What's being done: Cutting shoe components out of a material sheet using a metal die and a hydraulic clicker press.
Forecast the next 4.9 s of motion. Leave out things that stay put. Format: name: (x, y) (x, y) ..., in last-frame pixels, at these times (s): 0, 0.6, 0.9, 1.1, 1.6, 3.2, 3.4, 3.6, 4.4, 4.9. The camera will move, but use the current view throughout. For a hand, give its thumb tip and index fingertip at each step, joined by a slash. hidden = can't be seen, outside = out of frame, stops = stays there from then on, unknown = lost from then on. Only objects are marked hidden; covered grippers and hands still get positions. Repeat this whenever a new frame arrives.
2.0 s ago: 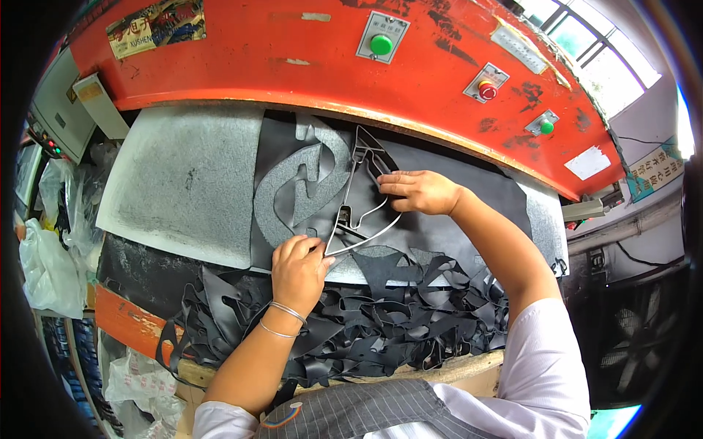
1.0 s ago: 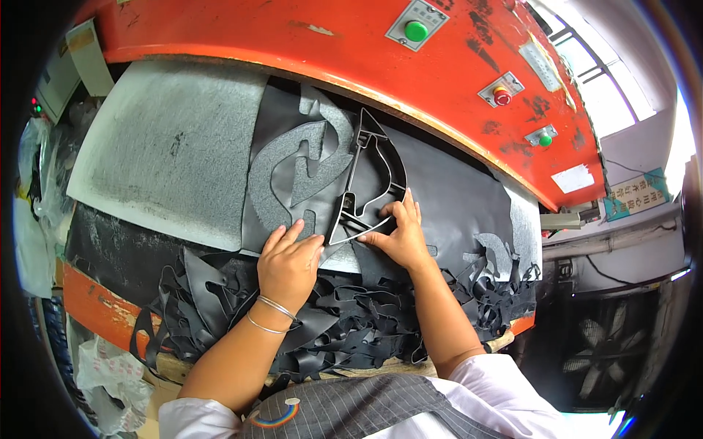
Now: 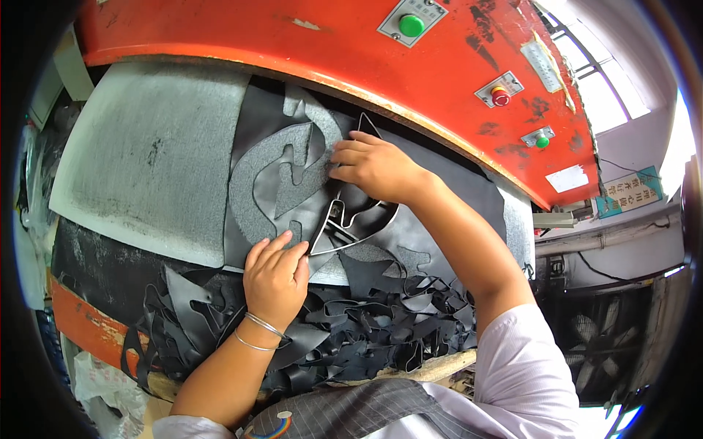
curved metal cutting die: (358, 200) (384, 201) (376, 188) (382, 181) (380, 180) (365, 182) (360, 179) (357, 176) (372, 189) (374, 211)
left hand: (303, 259)/(302, 245) (359, 319)/(364, 298) (354, 325)/(350, 320) (354, 325)/(349, 320) (340, 235)/(334, 226) (293, 179)/(303, 176) (288, 175)/(299, 173) (289, 177)/(299, 173) (298, 182)/(297, 161) (303, 243)/(301, 204)
right hand: (358, 172)/(336, 165) (399, 191)/(404, 204) (393, 175)/(398, 188) (395, 167)/(399, 180) (375, 245)/(394, 207) (389, 266)/(402, 216) (382, 260)/(398, 213) (375, 257)/(394, 212) (386, 174)/(383, 165) (383, 196)/(371, 183)

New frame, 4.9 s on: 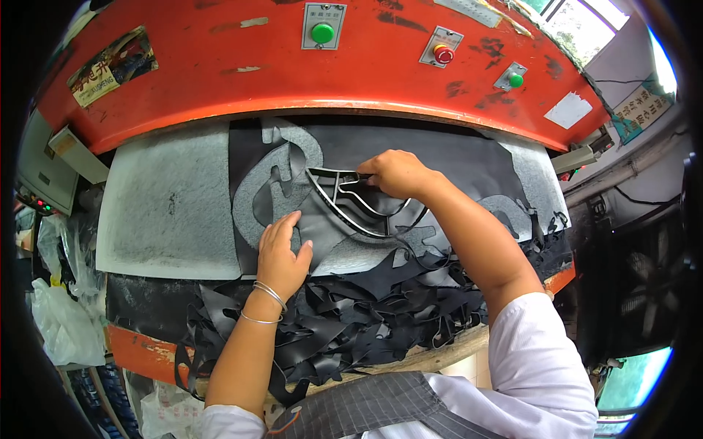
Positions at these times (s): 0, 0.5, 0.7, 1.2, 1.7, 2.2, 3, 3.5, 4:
curved metal cutting die: (365, 201) (392, 194) (395, 203) (374, 197) (363, 208) (368, 206) (398, 226) hidden hidden
sliding press table with wooden handle: (343, 259) (343, 259) (343, 259) (343, 259) (343, 259) (343, 259) (343, 259) (343, 259) (348, 216)
left hand: (307, 244)/(297, 213) (313, 257)/(312, 238) (315, 278)/(313, 261) (316, 275)/(300, 242) (315, 282)/(294, 245) (317, 284)/(290, 242) (322, 240)/(315, 224) (360, 328)/(338, 336) (359, 362)/(356, 349)
right hand: (372, 185)/(360, 176) (399, 179)/(402, 171) (362, 168)/(353, 163) (397, 176)/(398, 171) (409, 197)/(411, 182) (418, 227)/(427, 200) (549, 165)/(552, 147) (531, 229)/(553, 198) (377, 352)/(377, 344)

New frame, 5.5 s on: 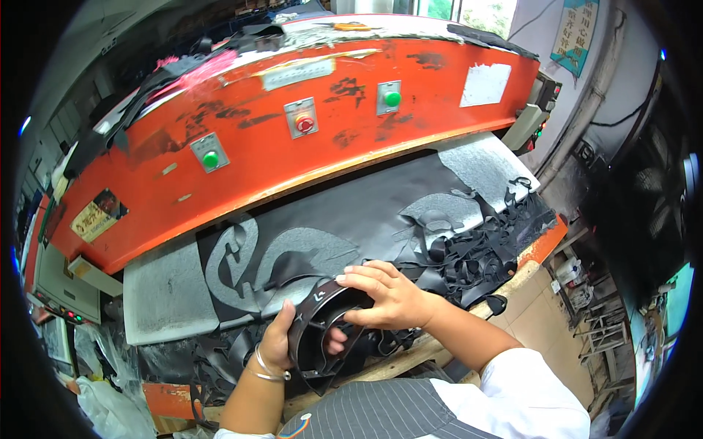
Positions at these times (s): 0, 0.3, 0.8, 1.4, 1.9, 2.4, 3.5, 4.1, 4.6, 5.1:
curved metal cutting die: (327, 333) (413, 260) (407, 245) (357, 209) (357, 212) (353, 214) (357, 214) (357, 214) (357, 214) (361, 229)
sliding press table with wooden handle: (346, 269) (346, 269) (346, 269) (346, 269) (346, 269) (346, 269) (346, 269) (347, 270) (364, 269) (374, 288)
left hand: (292, 300)/(335, 315) (415, 285)/(415, 269) (403, 268)/(419, 268) (281, 369)/(239, 367) (290, 344)/(258, 331) (341, 259)/(333, 248) (196, 199)/(203, 207) (367, 324)/(361, 331) (369, 351)/(365, 357) (375, 284)/(368, 270)
right hand: (365, 318)/(349, 313) (432, 327)/(428, 273) (453, 301)/(436, 271) (381, 239)/(358, 233) (386, 225)/(368, 199) (390, 214)/(387, 197) (397, 131)/(404, 131) (451, 312)/(442, 293) (461, 332)/(450, 315) (365, 265)/(354, 252)

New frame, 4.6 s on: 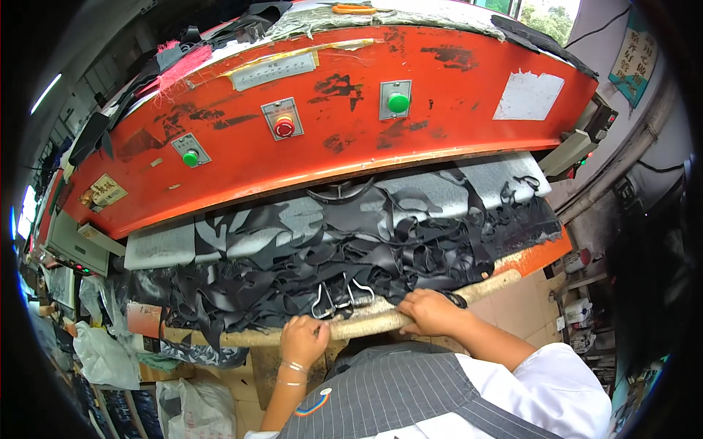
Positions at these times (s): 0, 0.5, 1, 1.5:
curved metal cutting die: (341, 190) (343, 203) (406, 198) (352, 301)
sliding press table with wooden handle: (341, 236) (345, 259) stops
left hand: (323, 324)/(319, 328) (347, 255)/(343, 241) (370, 267)/(358, 244) (320, 311)/(349, 305)
right hand: (405, 331)/(402, 311) (342, 234)/(333, 220) (406, 260)/(409, 229) (362, 353)/(354, 321)

